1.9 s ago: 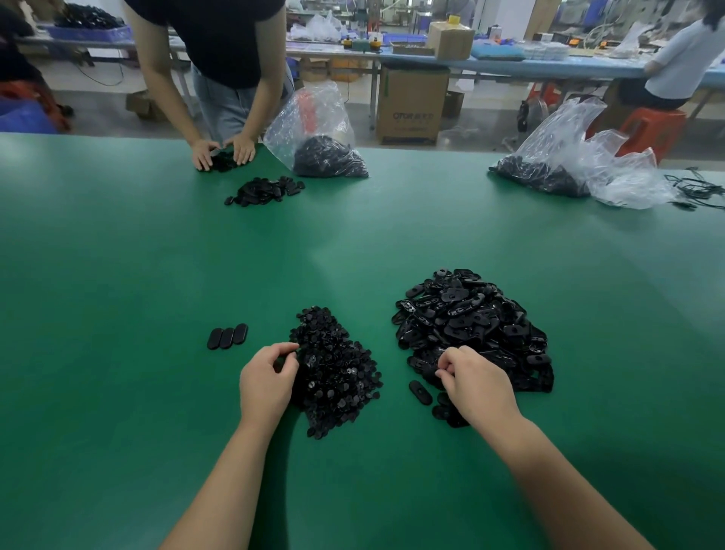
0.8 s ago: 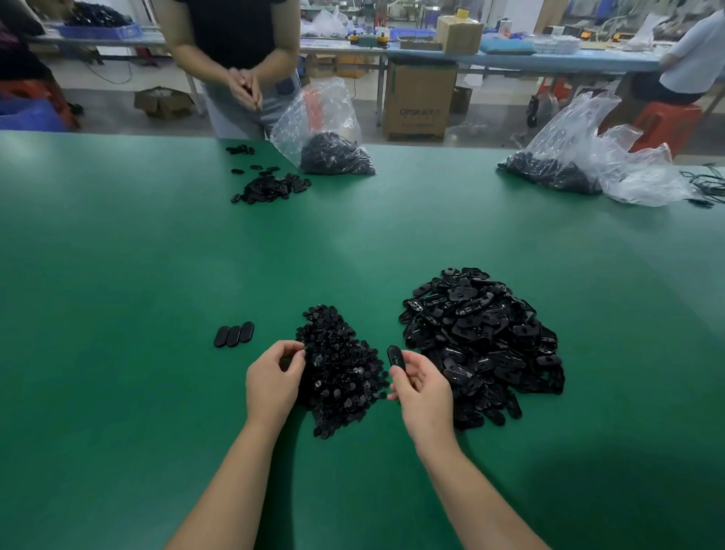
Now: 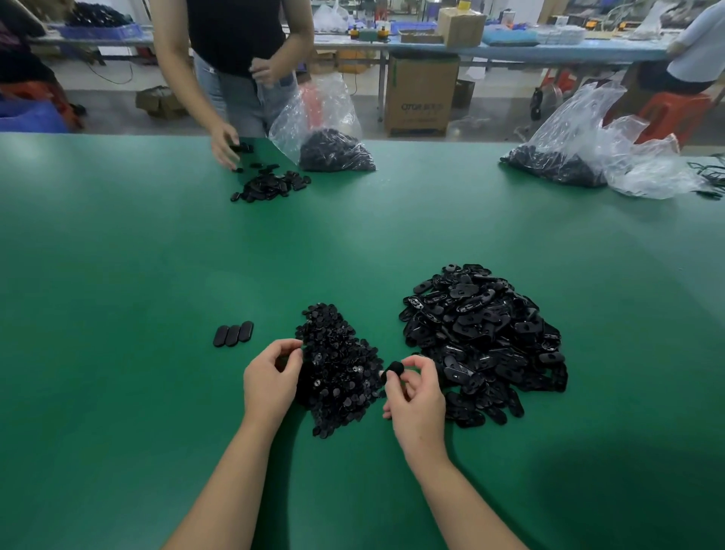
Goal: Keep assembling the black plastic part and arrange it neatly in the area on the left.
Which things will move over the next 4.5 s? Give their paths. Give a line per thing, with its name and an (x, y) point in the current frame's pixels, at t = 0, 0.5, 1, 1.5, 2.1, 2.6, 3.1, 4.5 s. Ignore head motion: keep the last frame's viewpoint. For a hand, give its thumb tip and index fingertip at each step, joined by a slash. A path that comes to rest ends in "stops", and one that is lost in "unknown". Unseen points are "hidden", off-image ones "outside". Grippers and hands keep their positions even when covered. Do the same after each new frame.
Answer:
left hand: (300, 352)/(306, 347) (339, 350)/(340, 346) (381, 365)/(384, 360) (383, 365)/(391, 365) (393, 368)/(390, 368) (387, 370)/(391, 372) (387, 368)/(397, 366) (391, 367)/(399, 357)
right hand: (390, 373)/(398, 364) (402, 369)/(396, 359) (400, 374)/(396, 367) (402, 373)/(396, 367) (404, 374)/(394, 367) (401, 371)/(394, 362) stops

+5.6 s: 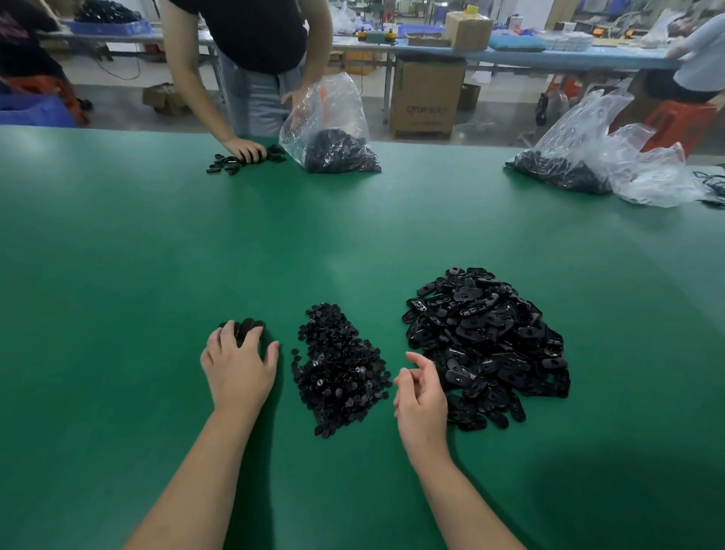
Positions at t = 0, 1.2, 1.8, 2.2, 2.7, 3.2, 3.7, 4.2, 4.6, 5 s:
black oval plastic shell: (245, 325) (224, 325) stops
black oval plastic shell: (257, 327) (234, 329) stops
black oval plastic shell: hidden hidden (422, 359) (408, 339) (399, 369) (409, 367) (409, 369) (414, 368) (403, 369) (400, 368)
left hand: (272, 344)/(256, 333) (285, 349)/(294, 343) (289, 351)/(294, 347) (292, 351)/(296, 347) (277, 349)/(284, 359) (278, 348)/(285, 349) (282, 355)/(286, 344) (281, 353)/(288, 349) (279, 352)/(286, 347) (287, 351)/(292, 350)
right hand: (403, 370)/(401, 357) (397, 370)/(392, 371) (422, 354)/(428, 349) (413, 341)/(408, 338) (394, 376)/(400, 350) (410, 371)/(409, 368) (408, 375)/(408, 369) (412, 368)/(411, 364) (403, 371)/(401, 368) (407, 368)/(404, 369)

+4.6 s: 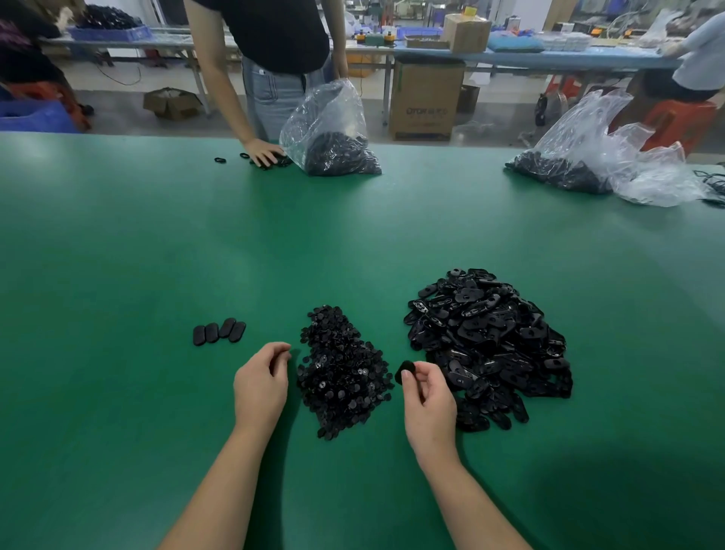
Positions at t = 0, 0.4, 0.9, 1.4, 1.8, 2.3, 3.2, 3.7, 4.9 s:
black oval plastic shell: (406, 371) (402, 369) (408, 368) (412, 367) (412, 367) (410, 366) (414, 368) (411, 371) (251, 331)
small black plastic button: hidden (293, 354) (400, 362) hidden hidden hidden hidden hidden hidden
left hand: (282, 355)/(288, 350) (290, 354)/(295, 352) (395, 366)/(399, 365) (401, 366)/(405, 367) (401, 364)/(405, 367) (407, 368)/(402, 367) (405, 370)/(400, 373) (396, 372)/(403, 367) (257, 347)/(246, 332)
right hand: (406, 372)/(404, 370) (409, 369)/(407, 371) (416, 367)/(413, 357) (420, 370)/(406, 359) (417, 370)/(403, 362) (416, 371)/(404, 363) (413, 372)/(405, 368) (409, 371)/(405, 370) (404, 370)/(396, 369)

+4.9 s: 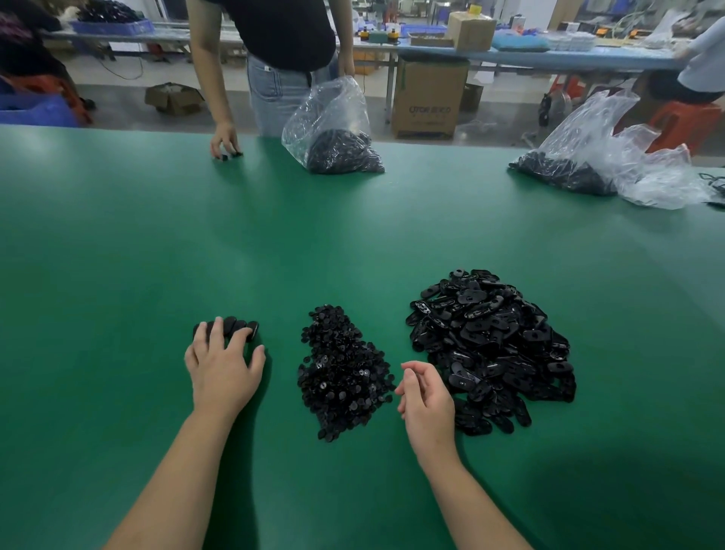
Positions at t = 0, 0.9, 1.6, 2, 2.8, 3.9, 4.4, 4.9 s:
black oval plastic shell: (229, 324) (212, 332) stops
black oval plastic shell: (240, 324) (224, 332) stops
black oval plastic shell: (252, 330) (237, 330) stops
black oval plastic shell: hidden hidden hidden (436, 369) (404, 369) (396, 364) stops
left hand: (258, 346)/(247, 331) (270, 342)/(257, 330) (289, 359)/(292, 349) (287, 361)/(293, 350) (287, 362)/(305, 356) (292, 351)/(294, 353) (297, 337)/(305, 336) (377, 358)/(386, 358)
right hand: (407, 372)/(398, 371) (404, 374)/(395, 375) (413, 369)/(414, 355) (434, 368)/(433, 352) (406, 367)/(407, 365) (405, 371)/(398, 364) (401, 367)/(396, 360) (402, 369)/(393, 359)

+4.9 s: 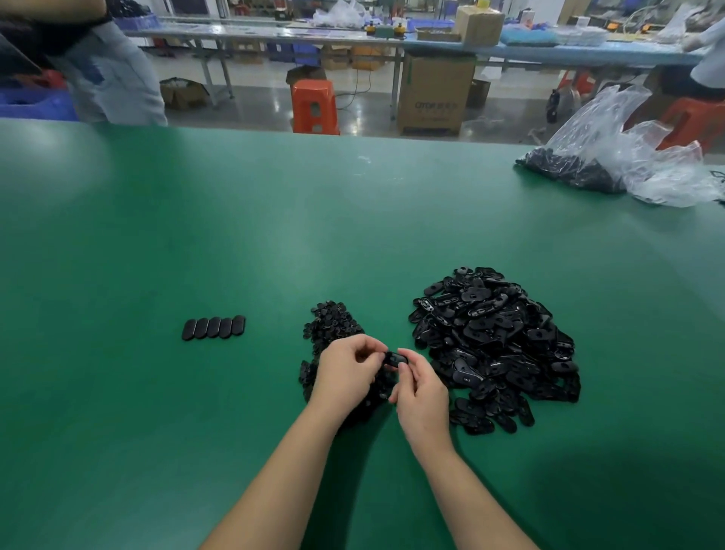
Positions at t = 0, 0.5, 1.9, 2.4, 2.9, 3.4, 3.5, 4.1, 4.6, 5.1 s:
black oval plastic shell: (394, 359) (401, 358) (406, 359) (408, 362) (408, 362) (403, 364) (400, 365) (260, 336) (262, 328) (245, 324)
left hand: (379, 355)/(387, 355) (389, 357)/(396, 357) (398, 361)/(399, 360) (399, 363)/(398, 363) (400, 362)/(400, 365) (393, 368)/(407, 355) (387, 367)/(401, 354) (262, 341)/(248, 336) (264, 346)/(261, 337) (264, 340)/(251, 326)

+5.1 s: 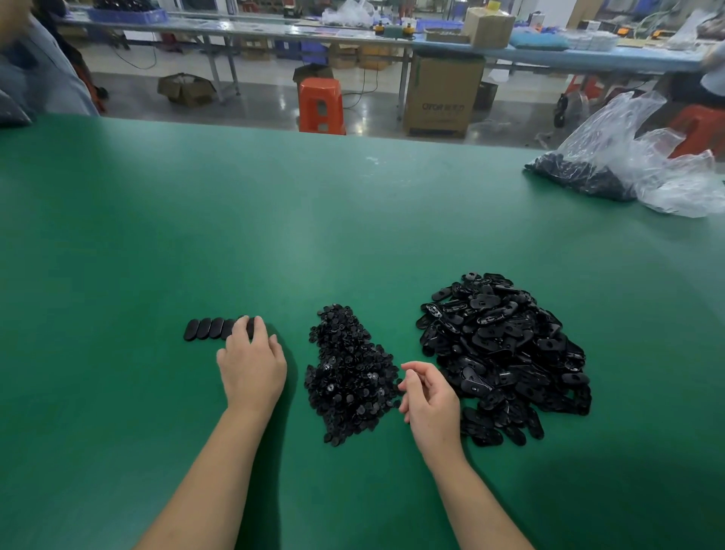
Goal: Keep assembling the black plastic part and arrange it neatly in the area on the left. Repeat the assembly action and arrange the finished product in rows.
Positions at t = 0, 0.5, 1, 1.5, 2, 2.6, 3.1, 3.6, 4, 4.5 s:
black oval plastic shell: hidden hidden (445, 400) (444, 396) (438, 395) (418, 359) (416, 360) (415, 365) (409, 372) (411, 362)
left hand: (269, 343)/(257, 328) (296, 347)/(300, 336) (303, 343)/(307, 337) (301, 345)/(305, 344) (305, 345)/(306, 345) (306, 345)/(307, 349) (301, 343)/(303, 346) (297, 348)/(301, 345) (296, 347)/(294, 328) (297, 344)/(300, 336)
right hand: (409, 373)/(399, 370) (406, 378)/(397, 376) (457, 380)/(446, 374) (437, 393)/(440, 384) (432, 390)/(435, 385) (424, 363)/(420, 357) (415, 365)/(408, 360) (412, 371)/(415, 346) (412, 370)/(418, 367) (420, 367)/(415, 364)

